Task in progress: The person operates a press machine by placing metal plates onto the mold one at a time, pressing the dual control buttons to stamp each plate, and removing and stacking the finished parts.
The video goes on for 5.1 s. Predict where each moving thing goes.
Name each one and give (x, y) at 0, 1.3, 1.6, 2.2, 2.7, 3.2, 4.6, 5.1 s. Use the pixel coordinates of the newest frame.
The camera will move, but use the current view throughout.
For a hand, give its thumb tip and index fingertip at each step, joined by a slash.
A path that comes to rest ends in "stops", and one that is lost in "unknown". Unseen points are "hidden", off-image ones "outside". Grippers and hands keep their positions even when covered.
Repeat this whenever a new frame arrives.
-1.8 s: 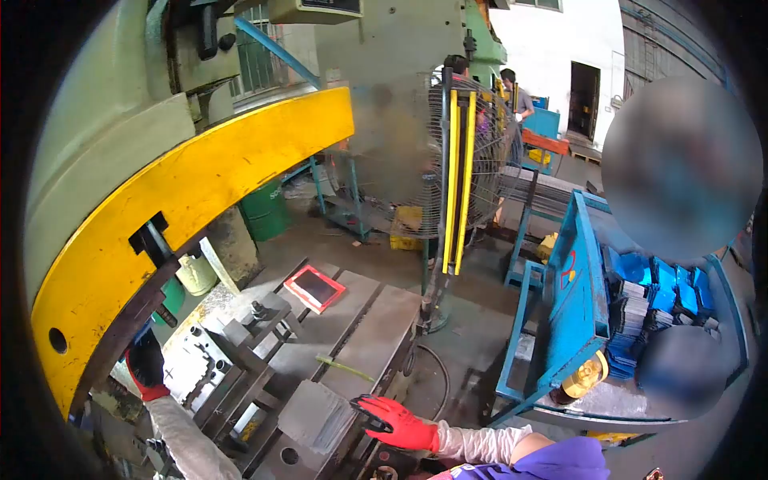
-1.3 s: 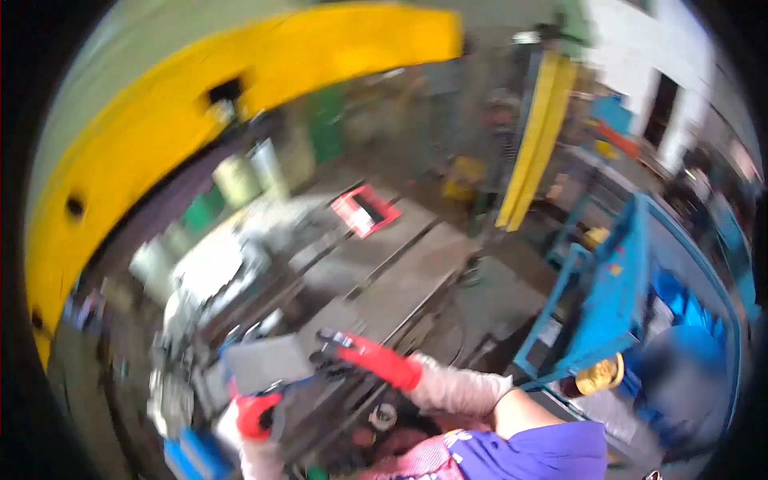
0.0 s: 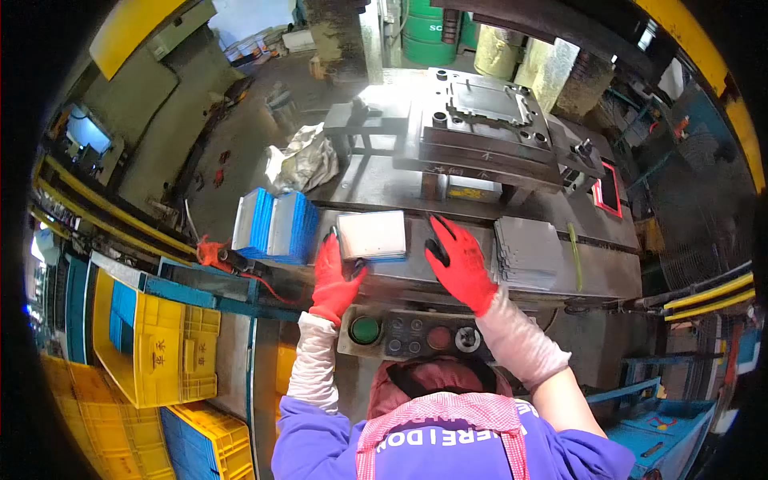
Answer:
metal plate with blue film: (526, 244) (536, 247) (529, 244) (495, 102) (479, 96) (486, 99) stops
left hand: (365, 271)/(331, 235) (375, 311)/(343, 284) unknown
right hand: (429, 251)/(435, 219) (555, 285)/(552, 226) (557, 285)/(553, 243) (538, 138)/(532, 107) (486, 118)/(490, 101) (463, 122)/(487, 104) unknown

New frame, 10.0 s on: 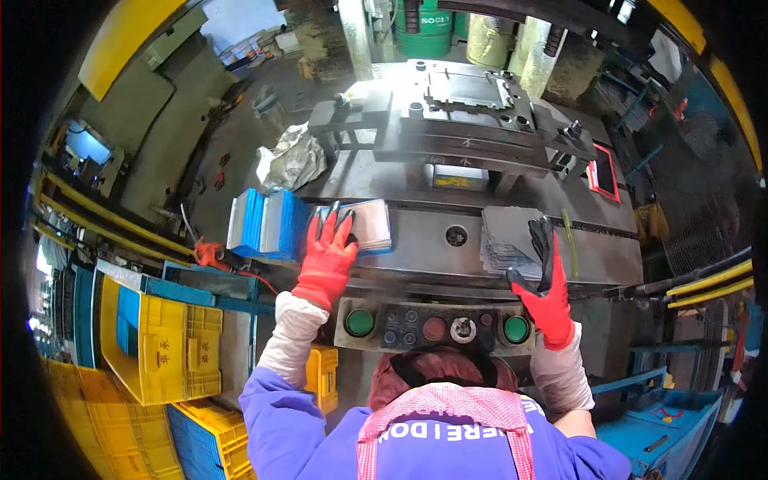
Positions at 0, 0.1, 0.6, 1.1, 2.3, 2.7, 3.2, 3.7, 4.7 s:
metal plate with blue film: (512, 229) (512, 229) (514, 228) (479, 92) (462, 91) (462, 91) (462, 91) (462, 91) hidden
left hand: (344, 254)/(348, 248) (342, 258)/(349, 248) (347, 273)/(347, 243) (347, 315)/(334, 284) (356, 322)/(331, 313) (361, 325)/(331, 311) (364, 326)/(331, 310) (363, 327)/(328, 310) (364, 314)/(317, 288)
right hand: (511, 274)/(546, 222) (527, 268)/(560, 221) (529, 270)/(536, 228) (535, 130)/(532, 110) (581, 253)/(610, 230) (517, 343)/(536, 327) (511, 334)/(530, 327) (511, 332)/(527, 328) (566, 318)/(588, 316)

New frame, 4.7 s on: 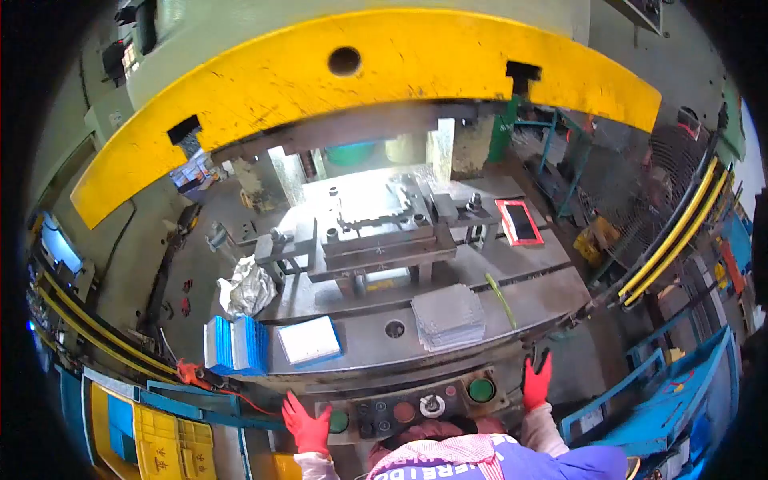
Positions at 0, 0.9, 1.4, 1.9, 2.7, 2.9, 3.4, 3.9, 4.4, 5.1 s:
metal plate with blue film: hidden (367, 153) (312, 315) (301, 331) (310, 338) stops
metal plate with blue film: (446, 311) (446, 311) (446, 311) (446, 311) (446, 311) (446, 311) (442, 309) (443, 314) (415, 241) (367, 201)
left hand: (333, 408)/(288, 393) (341, 149)/(353, 144) (314, 336)/(278, 295) (289, 346)/(261, 323) (295, 351)/(272, 335) (290, 359)/(264, 344) (302, 392)/(273, 378) (311, 398)/(281, 386) (313, 403)/(282, 391) (304, 423)/(274, 415)
right hand: (522, 363)/(545, 352) (498, 379)/(514, 349) (385, 337)/(384, 315) (324, 325)/(324, 305) (354, 354)/(351, 326) (410, 346)/(401, 302) (460, 322)/(436, 281) (463, 340)/(449, 317) (438, 259)/(425, 235) (358, 225)/(374, 201)

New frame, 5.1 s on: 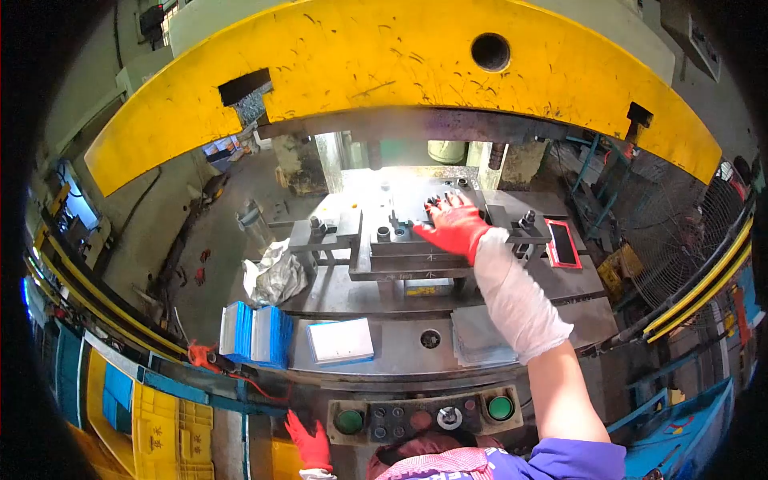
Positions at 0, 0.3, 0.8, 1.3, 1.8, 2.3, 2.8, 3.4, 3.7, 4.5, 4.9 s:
metal plate with blue film: (420, 202) (418, 202) (419, 201) (422, 202) (422, 202) (422, 202) (422, 202) hidden hidden (441, 303) (446, 307)
right hand: (416, 229)/(433, 205) (407, 211)/(419, 196) (410, 213)/(420, 200) (500, 282)/(507, 250) (512, 404)/(527, 396) (498, 409)/(518, 396) (497, 410)/(519, 396) (497, 411)/(520, 398) (495, 409)/(515, 397) (548, 360)/(576, 333) (551, 370)/(568, 345)

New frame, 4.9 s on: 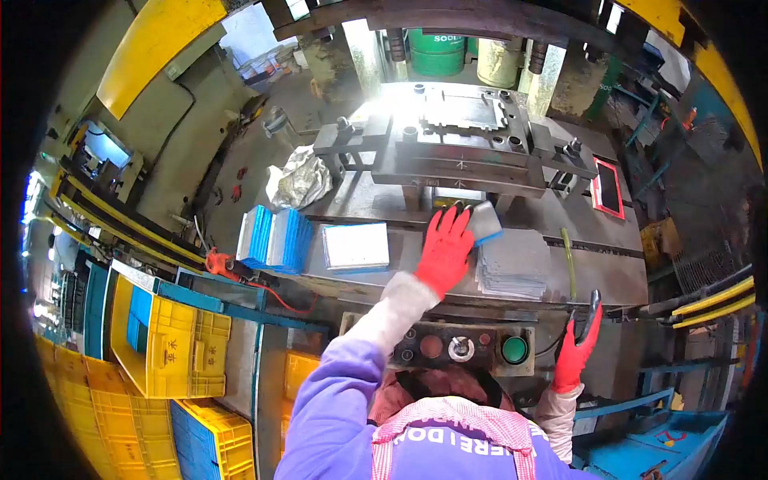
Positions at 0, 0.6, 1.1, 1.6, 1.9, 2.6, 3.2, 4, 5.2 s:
metal plate with blue film: (474, 224) (360, 242) (357, 245) (355, 245) (352, 245) (352, 245) hidden hidden hidden
stack of blue-edged metal plates: (356, 250) (356, 250) (356, 250) (353, 250) (352, 249) (352, 249) (335, 238) (319, 243) (319, 243)
left hand: (465, 254)/(466, 239) (346, 265)/(346, 261) (319, 265)/(315, 242) (321, 262)/(326, 244) (321, 274)/(312, 249) (344, 303)/(328, 287) (329, 269)/(320, 250) (316, 314)/(294, 299) (380, 314)/(360, 291)
right hand: (574, 320)/(598, 296) (551, 312)/(572, 285) (406, 286)/(425, 249) (366, 264)/(387, 242) (406, 277)/(408, 252) (424, 248)/(425, 209) (360, 258)/(349, 240) (360, 265)/(360, 244) (527, 285)/(520, 226)

